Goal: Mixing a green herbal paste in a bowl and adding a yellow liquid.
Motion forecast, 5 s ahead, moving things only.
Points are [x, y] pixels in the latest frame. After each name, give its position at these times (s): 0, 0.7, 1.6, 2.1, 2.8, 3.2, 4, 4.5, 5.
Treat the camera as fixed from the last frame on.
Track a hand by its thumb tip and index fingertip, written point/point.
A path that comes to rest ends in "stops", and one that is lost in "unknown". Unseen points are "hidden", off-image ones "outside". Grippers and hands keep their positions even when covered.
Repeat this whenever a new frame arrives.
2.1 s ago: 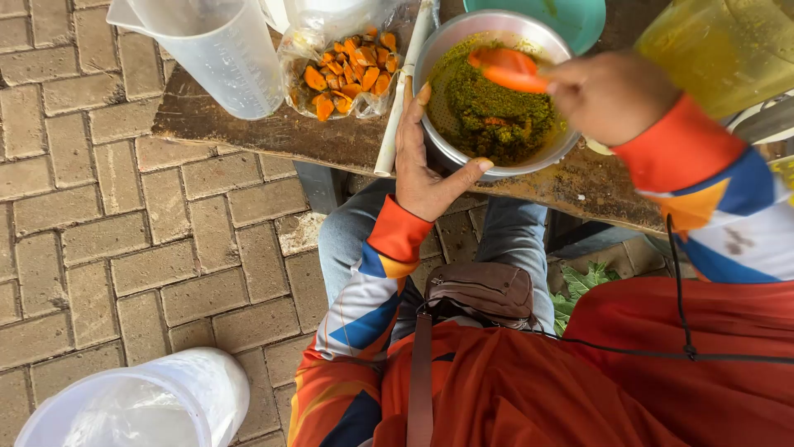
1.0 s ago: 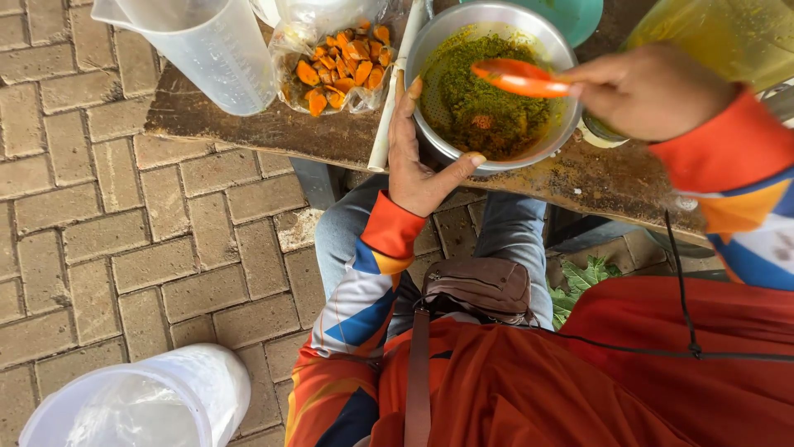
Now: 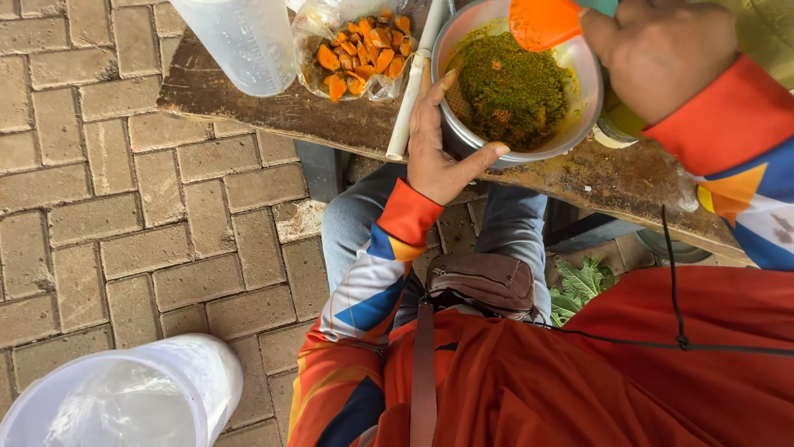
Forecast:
orange plastic spoon: [552, 21] [574, 60] [531, 75] [505, 98] [527, 72] [484, 74] [554, 96] [617, 41] [588, 61]
metal strainer bowl with green paste: [516, 78] [516, 79] [512, 83] [507, 83] [507, 78] [501, 79] [504, 72] [524, 45] [512, 64]
left hand: [501, 152]/[444, 77] [499, 151]/[443, 76] [493, 155]/[437, 81] [490, 156]/[433, 82] [489, 152]/[432, 77] [487, 152]/[430, 78] [431, 54]/[412, 34] [425, 22]/[432, 11] [430, 47]/[428, 23]
right hand: [619, 40]/[612, 28] [623, 62]/[637, 66] [575, 107]/[567, 103] [549, 125]/[543, 124] [565, 101]/[553, 92] [524, 99]/[511, 87] [594, 114]/[580, 99] [645, 59]/[627, 33] [630, 85]/[616, 73]

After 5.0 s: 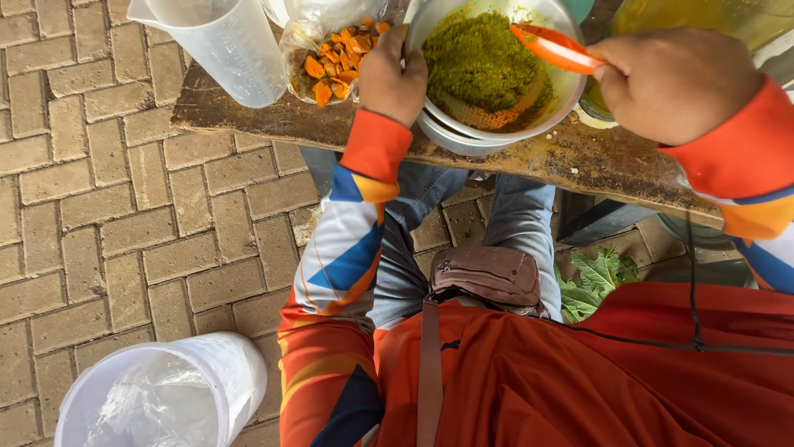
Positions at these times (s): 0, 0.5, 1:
orange plastic spoon: [561, 50] [501, 49] [516, 74]
right hand: [604, 69]/[592, 59] [529, 65]/[521, 56] [556, 99]/[543, 76]

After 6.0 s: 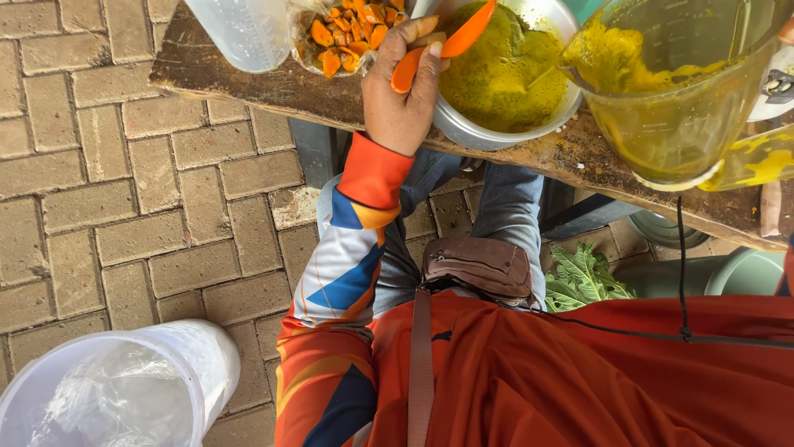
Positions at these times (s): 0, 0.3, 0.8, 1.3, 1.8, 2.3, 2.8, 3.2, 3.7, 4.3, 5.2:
orange plastic spoon: [454, 41] [452, 36] [473, 43] [485, 56] [517, 91] [540, 42] [494, 18] [469, 70] [526, 111] [479, 19] [531, 73]
metal strainer bowl with green paste: [499, 62] [499, 62] [499, 62] [499, 62] [499, 62] [499, 62] [489, 63] stops
left hand: [435, 51]/[428, 22] [433, 49]/[432, 29] [461, 81]/[472, 55] [472, 110]/[497, 80] [521, 148]/[541, 121] [421, 70]/[401, 33] [481, 135]/[404, 37] [486, 146]/[404, 41] [482, 150]/[401, 46] stops

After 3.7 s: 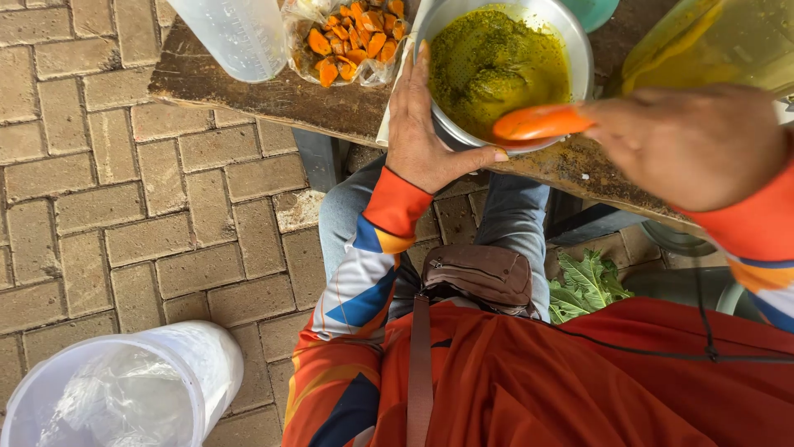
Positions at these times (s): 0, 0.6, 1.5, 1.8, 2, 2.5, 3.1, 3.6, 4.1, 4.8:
orange plastic spoon: [548, 122] [501, 22] [555, 80] [550, 19] [523, 8] [552, 85] [541, 48] [542, 83] [481, 50] [540, 98]
right hand: [588, 124]/[594, 102] [545, 31]/[548, 22] [598, 89]/[588, 72] [591, 32]/[595, 22] [596, 16]/[601, 15] [608, 84]/[608, 77] [597, 57]/[598, 58] [584, 86]/[586, 70] [522, 52]/[525, 41] [591, 109]/[588, 97]

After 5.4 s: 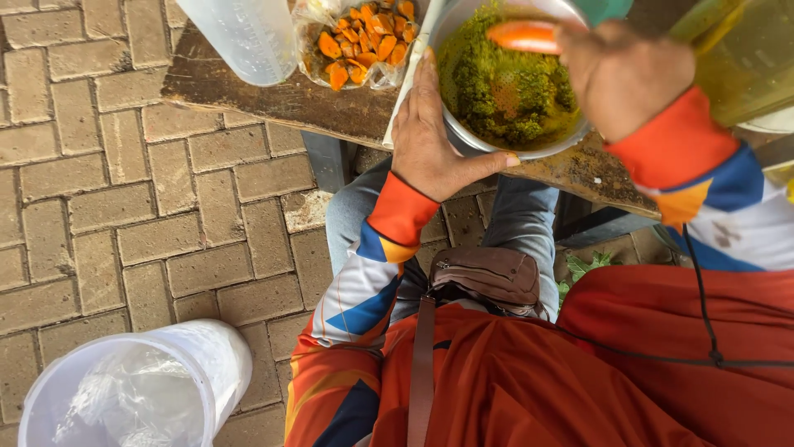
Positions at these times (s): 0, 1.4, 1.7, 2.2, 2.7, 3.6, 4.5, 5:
orange plastic spoon: [530, 36] hidden [623, 37] [537, 91] [522, 98] [554, 72] [513, 89] [536, 87]
metal strainer bowl with green paste: [512, 76] hidden [533, 77] [514, 75] stops
right hand: [604, 43]/[600, 48] [720, 60]/[708, 44] [683, 67]/[675, 41] [582, 113]/[577, 96] [566, 123]/[557, 105] [602, 81]/[594, 75] [562, 109]/[548, 89] [591, 111]/[570, 92]

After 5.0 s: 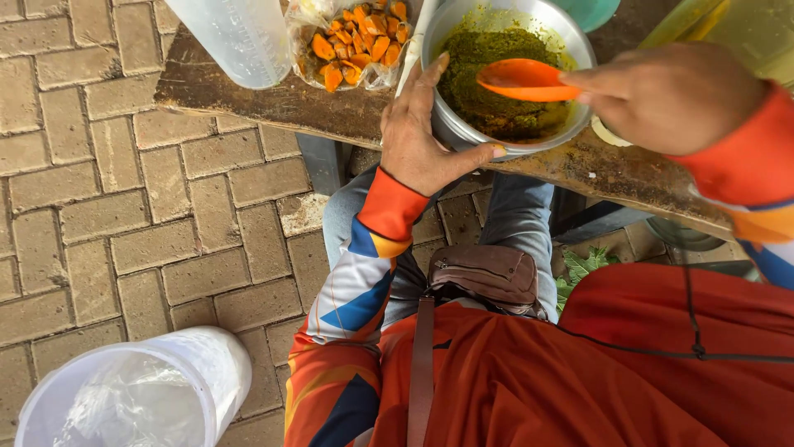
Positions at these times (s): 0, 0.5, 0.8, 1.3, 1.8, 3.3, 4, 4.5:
orange plastic spoon: [533, 81] [529, 114] [508, 79] [557, 59] [561, 51] [533, 125] [555, 28] [516, 63]
right hand: [588, 104]/[567, 85] [583, 122]/[564, 110] [558, 95]/[542, 82] [595, 88]/[577, 75] [598, 75]/[583, 64] [570, 127]/[563, 110] [593, 58]/[586, 44] [556, 93]/[562, 93]

